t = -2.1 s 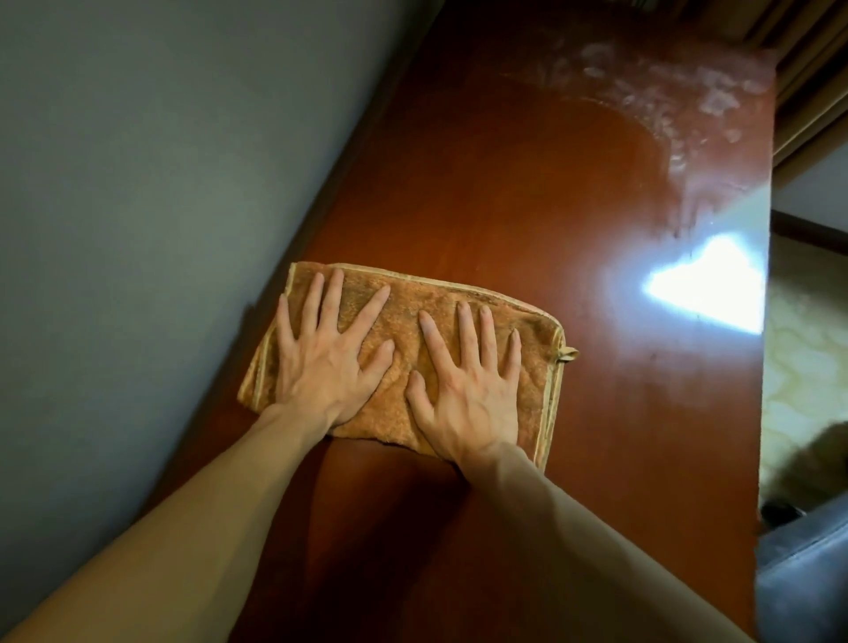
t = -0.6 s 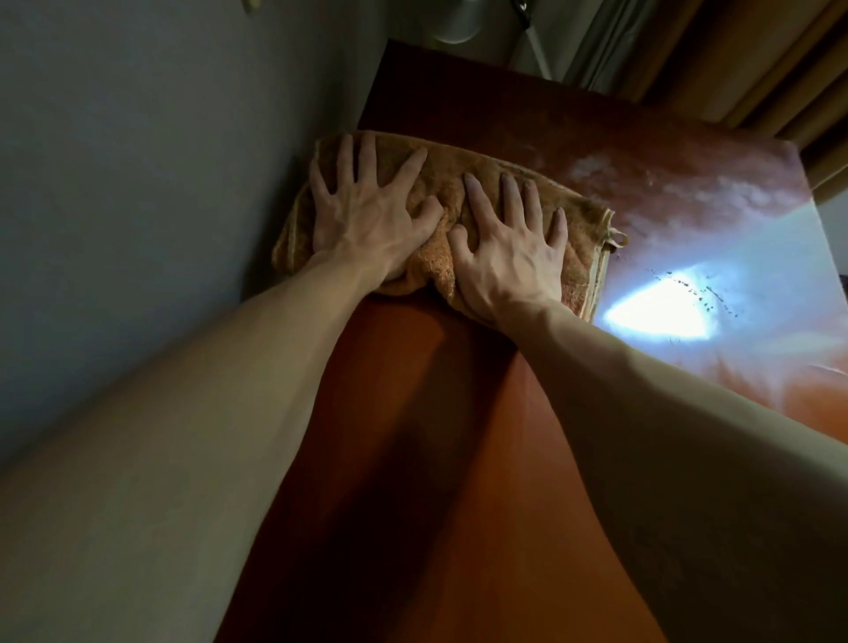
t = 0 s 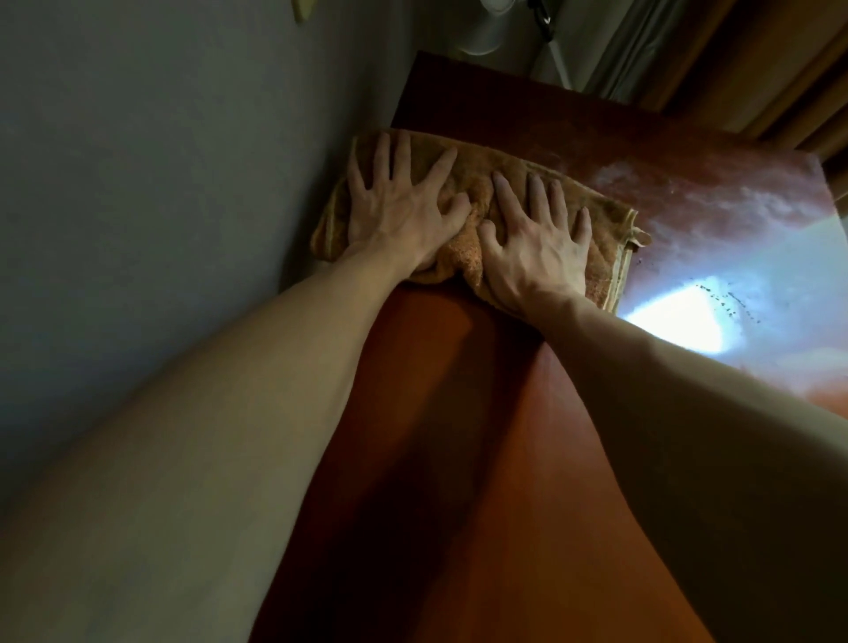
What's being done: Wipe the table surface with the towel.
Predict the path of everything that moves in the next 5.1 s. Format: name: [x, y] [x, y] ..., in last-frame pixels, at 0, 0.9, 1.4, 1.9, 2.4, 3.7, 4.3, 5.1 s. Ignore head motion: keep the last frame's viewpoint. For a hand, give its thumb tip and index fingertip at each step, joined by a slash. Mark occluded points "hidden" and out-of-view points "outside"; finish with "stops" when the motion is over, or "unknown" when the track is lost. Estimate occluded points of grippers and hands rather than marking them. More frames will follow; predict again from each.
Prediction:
orange-brown towel: [473, 223] [461, 306] [531, 584] outside outside [780, 408] [749, 309] [721, 190]
left hand: [465, 194]/[448, 144] [451, 284]/[431, 225] [512, 564]/[484, 464] outside outside [793, 389]/[743, 316] [765, 291]/[713, 231] [726, 171]/[677, 133]
right hand: [486, 220]/[502, 173] [478, 308]/[490, 245] [567, 617]/[582, 510] outside outside [826, 418]/[816, 349] [786, 313]/[780, 260] [747, 184]/[736, 148]

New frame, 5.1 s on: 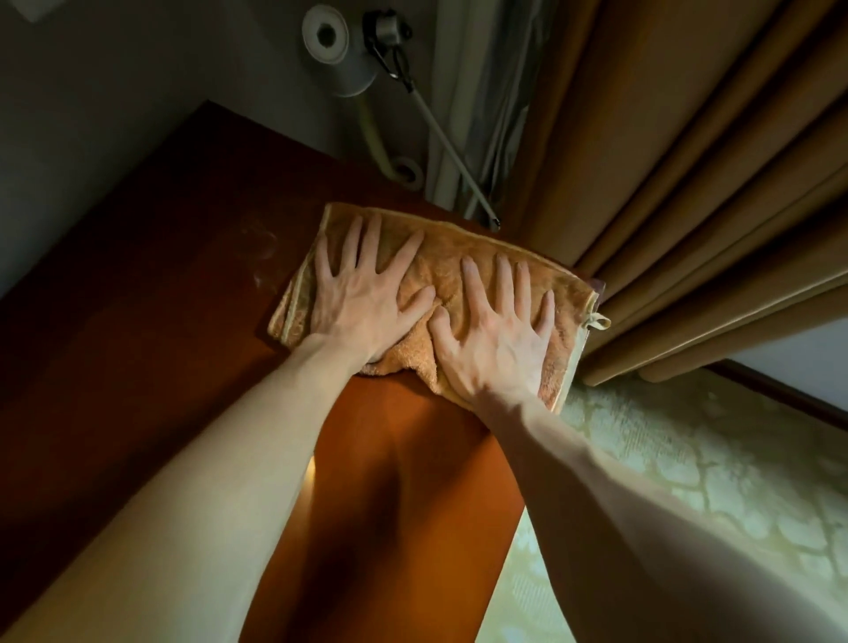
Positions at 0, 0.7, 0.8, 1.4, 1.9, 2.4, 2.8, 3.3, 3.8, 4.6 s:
orange-brown towel: [435, 302] [454, 241] [454, 239] [474, 261] [474, 354] [389, 546] outside outside [303, 497] [297, 312]
left hand: [431, 285]/[414, 228] [458, 217]/[432, 171] [461, 213]/[434, 170] [473, 241]/[439, 191] [480, 354]/[448, 286] [393, 554]/[359, 463] outside outside [280, 498]/[233, 427] [287, 305]/[245, 261]
right hand: [443, 305]/[472, 257] [472, 233]/[489, 202] [477, 227]/[488, 203] [497, 255]/[515, 216] [503, 375]/[524, 314] [417, 584]/[452, 483] outside outside/[345, 639] [316, 491]/[341, 407] [310, 306]/[329, 247]

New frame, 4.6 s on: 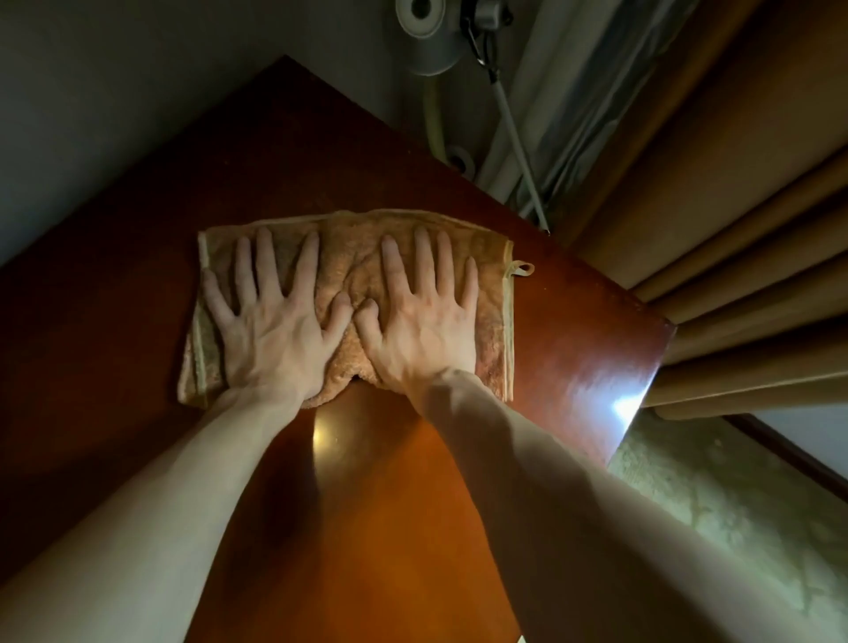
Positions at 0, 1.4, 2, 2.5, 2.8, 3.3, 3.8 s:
orange-brown towel: [352, 302] [335, 117] [355, 174] [364, 342] [354, 419] [333, 441] [289, 270]
left hand: [346, 294]/[306, 238] [327, 91]/[302, 53] [347, 158]/[304, 112] [350, 340]/[296, 279] [341, 425]/[288, 354] [318, 443]/[244, 382] [282, 262]/[202, 213]
right hand: [368, 298]/[396, 238] [353, 97]/[363, 68] [369, 163]/[382, 121] [373, 339]/[382, 270] [367, 422]/[375, 340] [343, 437]/[354, 353] [291, 262]/[306, 201]

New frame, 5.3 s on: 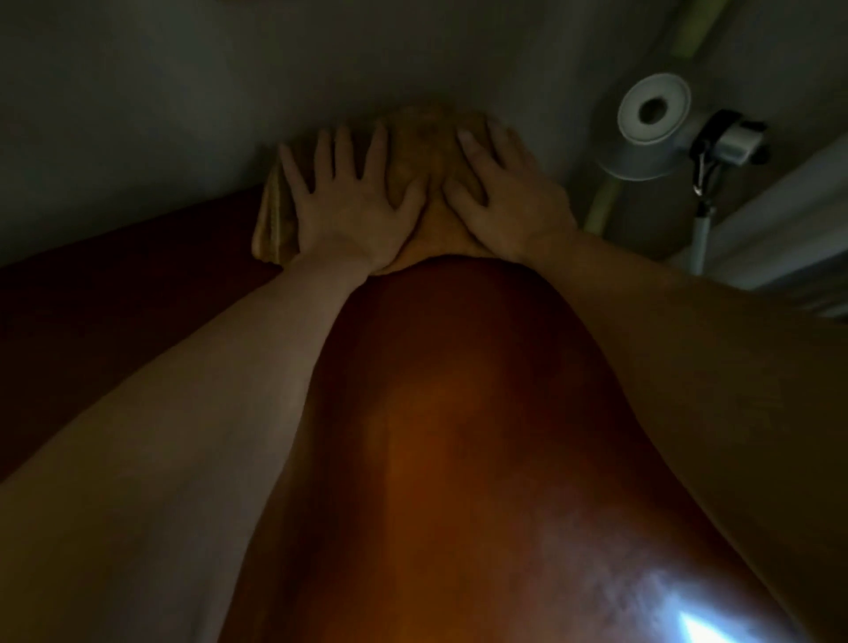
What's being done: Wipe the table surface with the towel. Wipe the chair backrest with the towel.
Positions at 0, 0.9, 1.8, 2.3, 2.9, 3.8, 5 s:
orange-brown towel: [421, 190] [527, 421] outside outside outside [818, 604] outside
left hand: [419, 178]/[378, 127] [534, 436]/[475, 342] outside outside outside outside/[737, 542] outside
right hand: [447, 180]/[465, 128] [569, 440]/[582, 355] outside outside outside [834, 637]/[813, 564] outside

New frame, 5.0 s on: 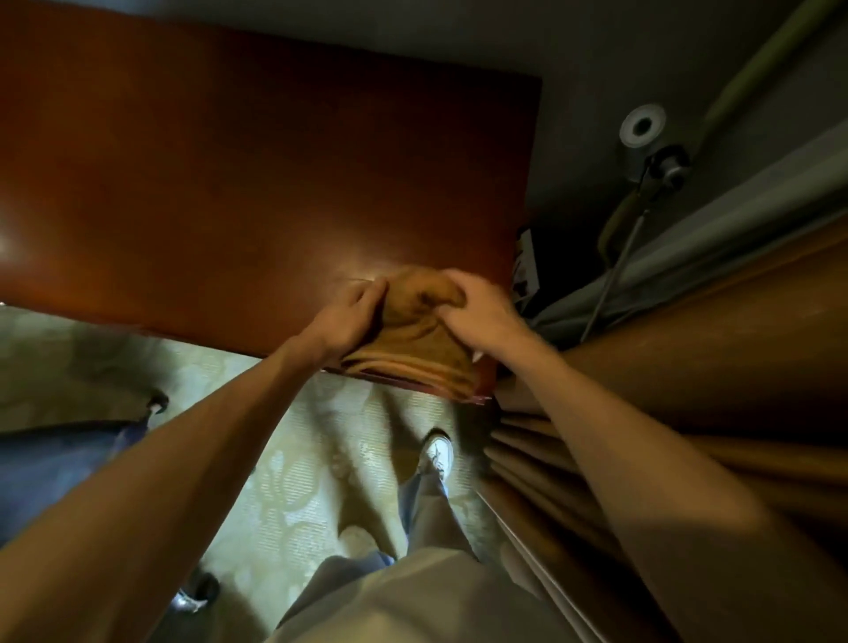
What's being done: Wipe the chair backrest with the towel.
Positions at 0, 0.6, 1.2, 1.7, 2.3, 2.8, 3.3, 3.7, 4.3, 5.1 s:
orange-brown towel: [415, 331] [234, 409] [99, 309] outside outside outside outside outside outside outside
black swivel chair: [53, 477] [53, 477] [53, 477] [53, 477] [53, 477] [53, 477] [53, 477] [53, 477] [53, 477] outside
left hand: [386, 278]/[393, 308] [226, 338]/[232, 333] [60, 289]/[63, 266] outside outside outside outside outside outside outside
right hand: [437, 309]/[429, 282] [255, 396]/[241, 365] [134, 241]/[126, 262] outside outside outside outside outside outside outside

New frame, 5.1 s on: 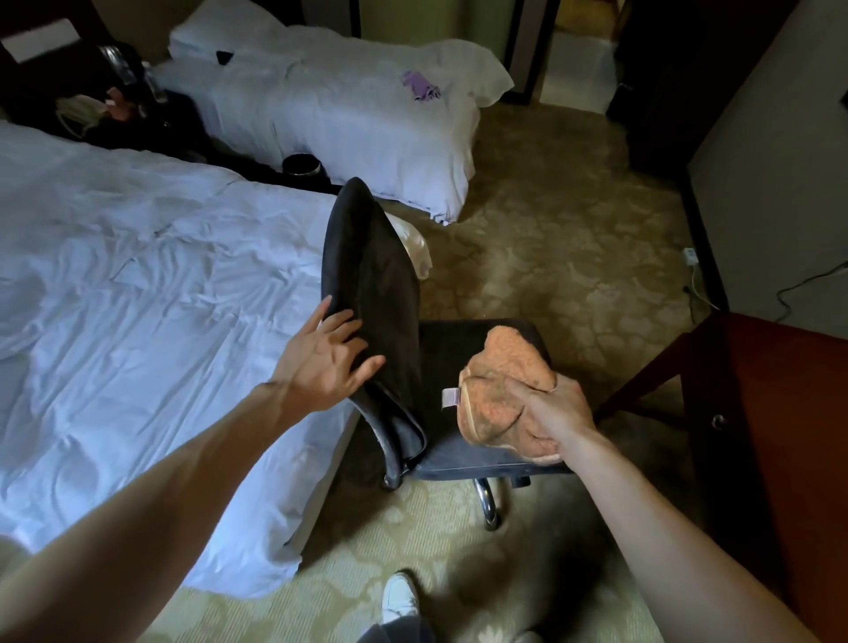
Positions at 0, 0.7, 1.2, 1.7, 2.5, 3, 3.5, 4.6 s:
orange-brown towel: [507, 395] [595, 526] [692, 581] [707, 563] [696, 552] [671, 590] [608, 561] [582, 565]
black swivel chair: [404, 358] [434, 398] [442, 447] [450, 455] [464, 435] [467, 417] [458, 396] [485, 419]
left hand: [378, 358]/[352, 364] [555, 530]/[497, 472] [672, 613]/[601, 550] [459, 430]/[454, 406] [437, 464]/[433, 443] [463, 532]/[454, 472] [308, 490]/[328, 411] [284, 497]/[355, 461]
right hand: [507, 378]/[523, 374] [602, 511]/[607, 495] [679, 573]/[680, 556] [700, 566]/[712, 554] [675, 557]/[710, 536] [656, 596]/[719, 555] [552, 509]/[625, 527] [497, 520]/[535, 502]

